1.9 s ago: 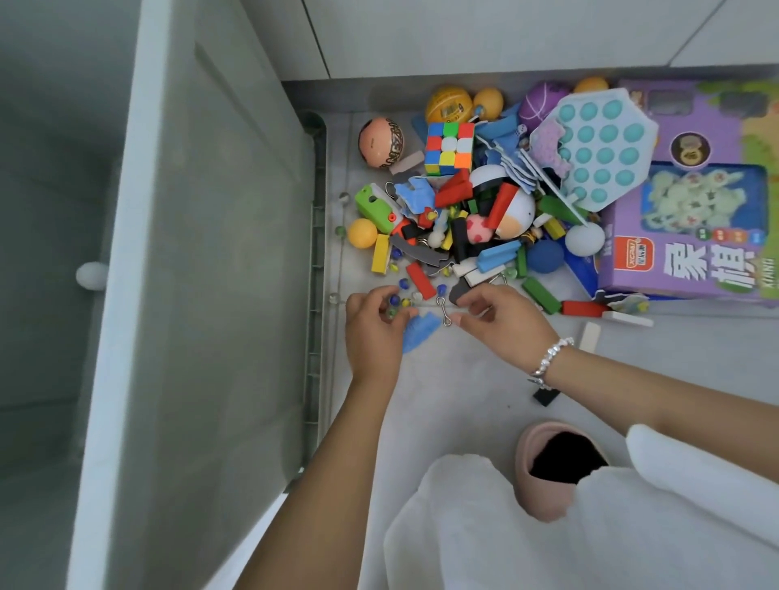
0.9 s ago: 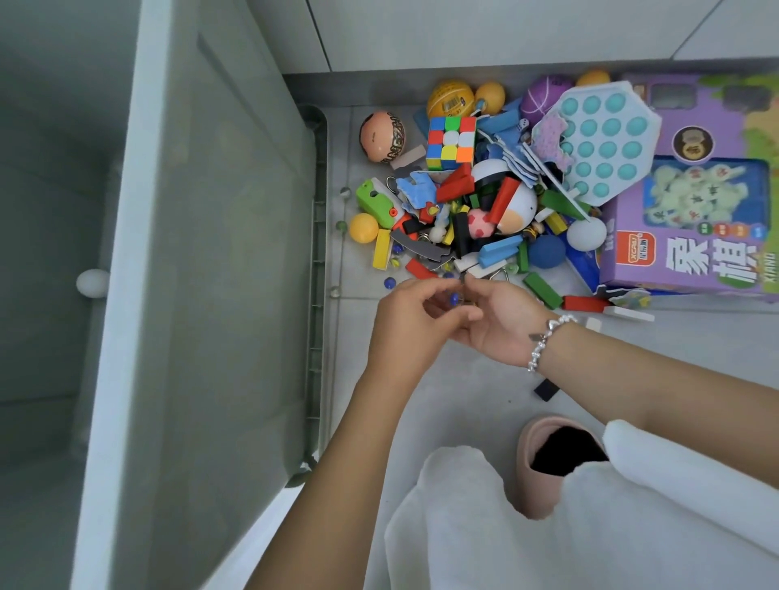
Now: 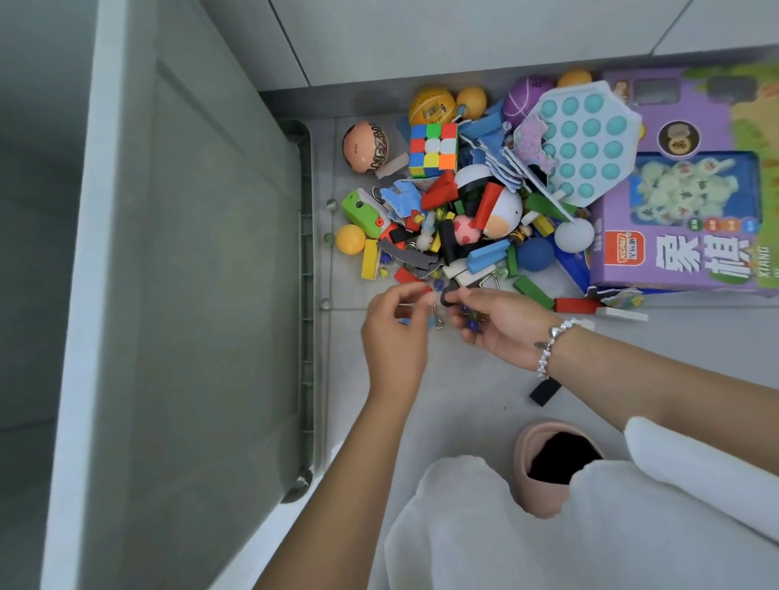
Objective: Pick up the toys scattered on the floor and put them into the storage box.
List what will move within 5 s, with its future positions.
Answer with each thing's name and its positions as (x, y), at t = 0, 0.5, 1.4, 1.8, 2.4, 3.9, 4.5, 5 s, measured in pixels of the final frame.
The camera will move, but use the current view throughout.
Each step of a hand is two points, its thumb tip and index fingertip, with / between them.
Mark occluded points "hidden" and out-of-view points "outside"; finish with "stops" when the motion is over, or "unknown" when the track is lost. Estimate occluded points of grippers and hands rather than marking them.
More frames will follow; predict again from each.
handful of mixed glass marbles: (471, 320) (482, 320) (473, 319) (454, 329) (444, 330) (570, 347) (547, 337) (506, 325)
left hand: (428, 293)/(425, 282) (390, 277)/(383, 266) (462, 317)/(458, 296) (340, 319)/(329, 302) (329, 307)/(326, 302) (520, 311)/(507, 290) (540, 338)/(533, 306) (452, 306)/(451, 295)
right hand: (457, 292)/(441, 300) (458, 292)/(449, 299) (461, 285)/(444, 303) (440, 307)/(430, 307) (430, 307)/(419, 308) (552, 317)/(546, 320) (530, 301)/(516, 308) (484, 296)/(482, 297)

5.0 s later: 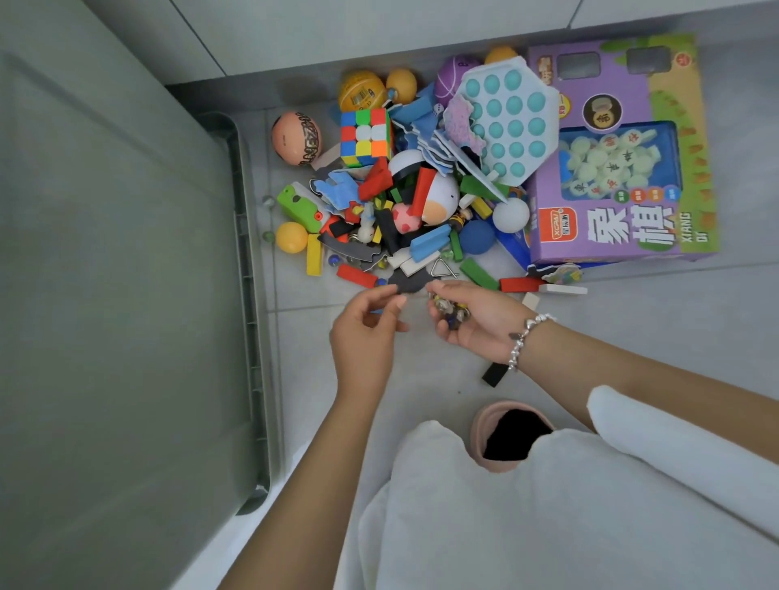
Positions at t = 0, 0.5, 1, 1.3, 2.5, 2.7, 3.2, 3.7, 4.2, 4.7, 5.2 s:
handful of mixed glass marbles: (450, 310) (448, 311) (439, 300) (432, 307) (441, 309) (443, 309) (448, 309) (452, 312) stops
left hand: (396, 297)/(394, 285) (389, 288)/(384, 270) (438, 307)/(424, 287) (390, 290)/(381, 282) (381, 269)/(375, 266) (387, 269)/(381, 258) (361, 279)/(365, 282) (379, 270)/(343, 269) (335, 251)/(318, 238) (335, 251)/(326, 247) (334, 274)/(340, 277)
right hand: (427, 284)/(425, 285) (424, 284)/(422, 282) (420, 271)/(411, 281) (414, 276)/(403, 280) (421, 280)/(413, 288) (422, 280)/(414, 287) (429, 278)/(419, 285) (432, 281)/(422, 288) stops

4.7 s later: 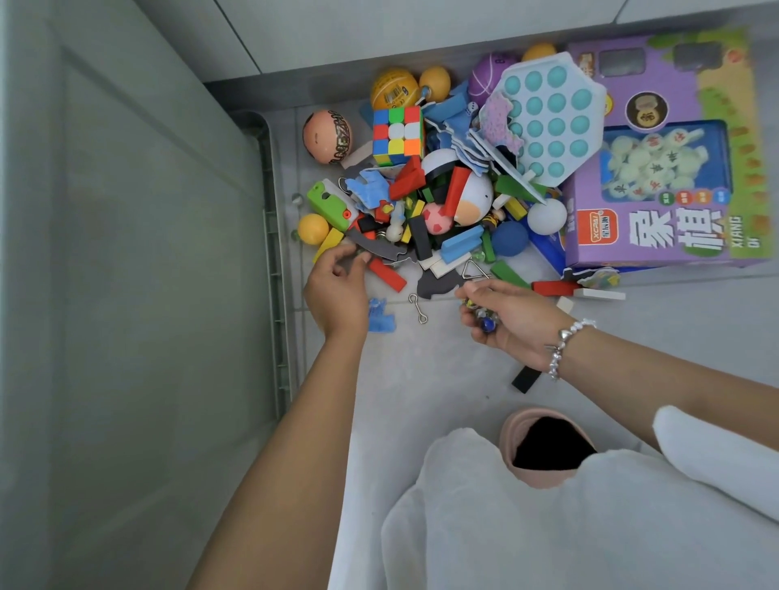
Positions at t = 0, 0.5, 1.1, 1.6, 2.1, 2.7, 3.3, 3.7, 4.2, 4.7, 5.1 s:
handful of mixed glass marbles: (483, 317) (481, 319) (487, 319) (486, 318) (486, 320) (480, 313) (242, 268) outside hidden hidden hidden
small handful of glass marbles: hidden (368, 294) (350, 291) hidden hidden (375, 292) (76, 422) outside hidden hidden hidden
left hand: (363, 251)/(355, 246) (363, 274)/(370, 277) (376, 262)/(374, 287) (408, 268)/(367, 248) (397, 263)/(384, 260) (392, 279)/(398, 284) (15, 320)/(44, 320) outside outside (135, 285)/(165, 220) (324, 192)/(337, 190)
right hand: (463, 285)/(453, 293) (460, 286)/(451, 295) (466, 287)/(456, 296) (466, 287)/(457, 297) (466, 287)/(457, 298) (459, 280)/(450, 289) (144, 181)/(131, 232) outside outside (212, 171)/(206, 218) (388, 193)/(384, 202)

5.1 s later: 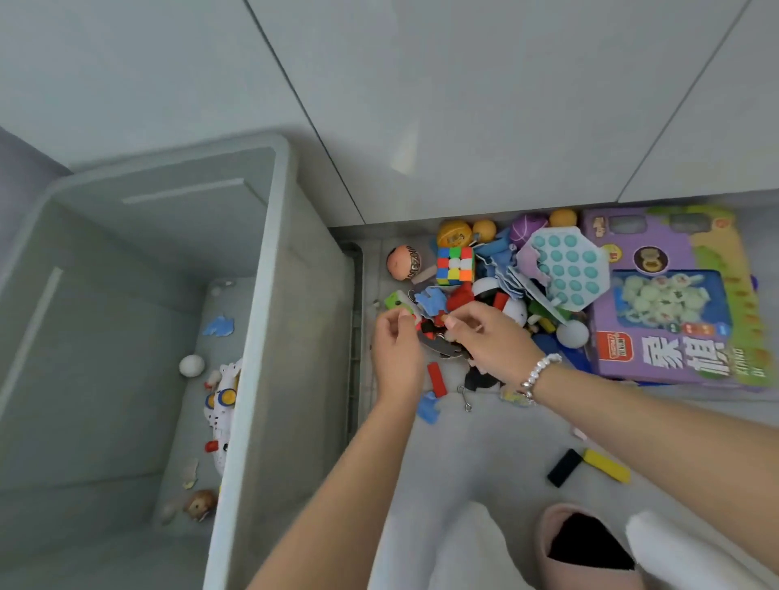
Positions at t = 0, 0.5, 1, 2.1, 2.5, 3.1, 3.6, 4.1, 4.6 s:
peach ball with black pattern: (404, 263) (406, 262) (476, 268) (511, 277) (413, 251) (319, 291) (257, 318) stops
Rubik's cube: (455, 265) (455, 265) hidden (433, 255) (318, 261) (276, 370) (245, 449) stops
left hand: (403, 311)/(412, 309) (418, 260)/(392, 248) (488, 270)/(474, 240) (437, 250)/(404, 232) (298, 273)/(233, 238) (111, 416)/(91, 383) (344, 323)/(327, 289) (435, 322)/(426, 314) (473, 280)/(471, 272)
right hand: (447, 316)/(443, 319) (469, 275)/(469, 274) (481, 245)/(474, 243) (510, 256)/(511, 237) (385, 230)/(384, 203) (190, 353)/(184, 313) (388, 308)/(379, 286) (484, 321)/(490, 304) (503, 303)/(512, 278)

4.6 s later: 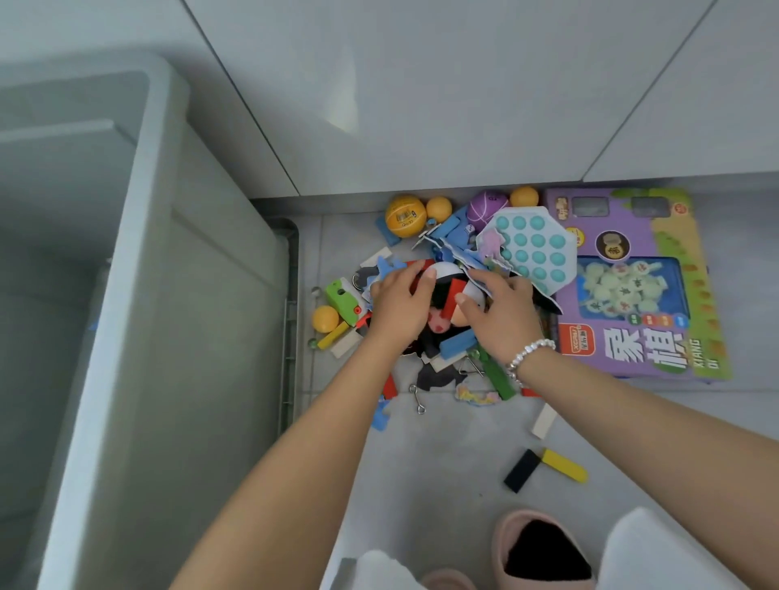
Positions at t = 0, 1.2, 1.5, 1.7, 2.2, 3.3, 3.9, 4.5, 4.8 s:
black-and-white toy with red block and pink ball: (449, 296) (434, 280) (421, 270) (406, 248) (149, 157) outside hidden hidden hidden
orange ping-pong ball: (325, 319) (325, 319) (325, 319) (325, 319) (325, 319) hidden hidden (335, 320) (344, 324)
left hand: (427, 266)/(425, 257) (421, 261)/(418, 237) (409, 248)/(406, 224) (392, 226)/(385, 200) (83, 90)/(83, 50) (190, 306)/(214, 265) (342, 305)/(322, 295) (357, 315)/(333, 301) (363, 314)/(341, 310)
right hand: (461, 293)/(471, 264) (439, 265)/(437, 246) (428, 253)/(425, 231) (414, 229)/(410, 203) (115, 66)/(152, 42) (257, 268)/(244, 254) (390, 273)/(391, 265) (410, 314)/(412, 305) (412, 315)/(415, 312)

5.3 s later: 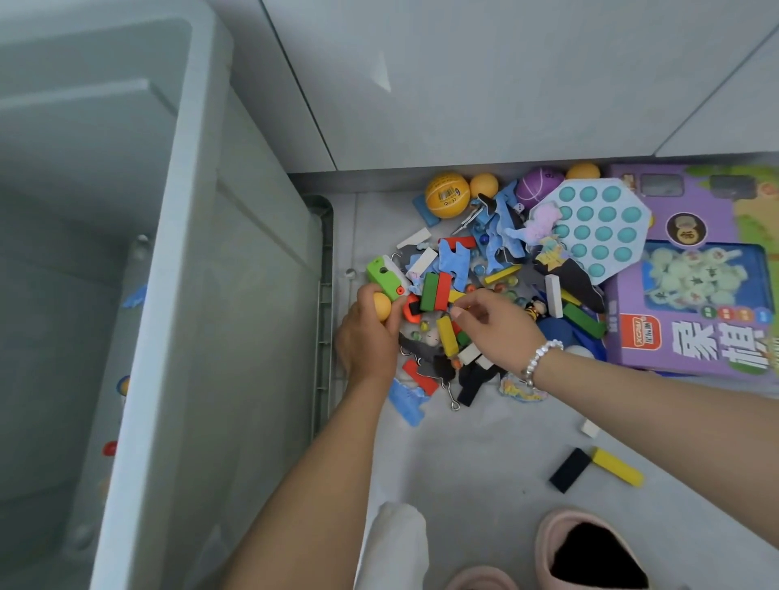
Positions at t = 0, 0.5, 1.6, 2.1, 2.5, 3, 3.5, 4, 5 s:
orange ping-pong ball: (380, 305) (352, 300) (372, 392) (372, 399) (372, 399) (370, 454) (372, 452) (374, 454) (391, 433)
red rectangular block: (421, 376) (421, 376) (408, 371) (410, 371) (424, 365) (463, 448) (473, 470) (466, 471) hidden
flat black animal cutout: (441, 366) (441, 366) (418, 376) (415, 380) (419, 377) (451, 465) (470, 482) (464, 483) hidden
long dark gray animal cutout: (420, 348) (411, 332) (416, 442) (415, 452) (415, 452) (414, 519) (416, 513) (417, 516) (424, 495)
small orange bead: hidden hidden hidden (436, 411) (436, 411) (436, 411) (436, 411) (451, 516) hidden
left hand: (403, 295)/(377, 294) (377, 278)/(359, 285) (399, 377)/(373, 376) (400, 387)/(376, 384) (400, 385)/(375, 384) (401, 442)/(374, 434) (400, 438)/(374, 434) (404, 440)/(378, 436) (408, 423)/(390, 396)
right hand: (452, 305)/(453, 304) (449, 303)/(443, 302) (410, 382)/(418, 370) (409, 385)/(401, 354) (414, 379)/(413, 358) (442, 482)/(424, 449) (463, 491)/(451, 466) (445, 508)/(432, 477) (408, 399)/(411, 373)

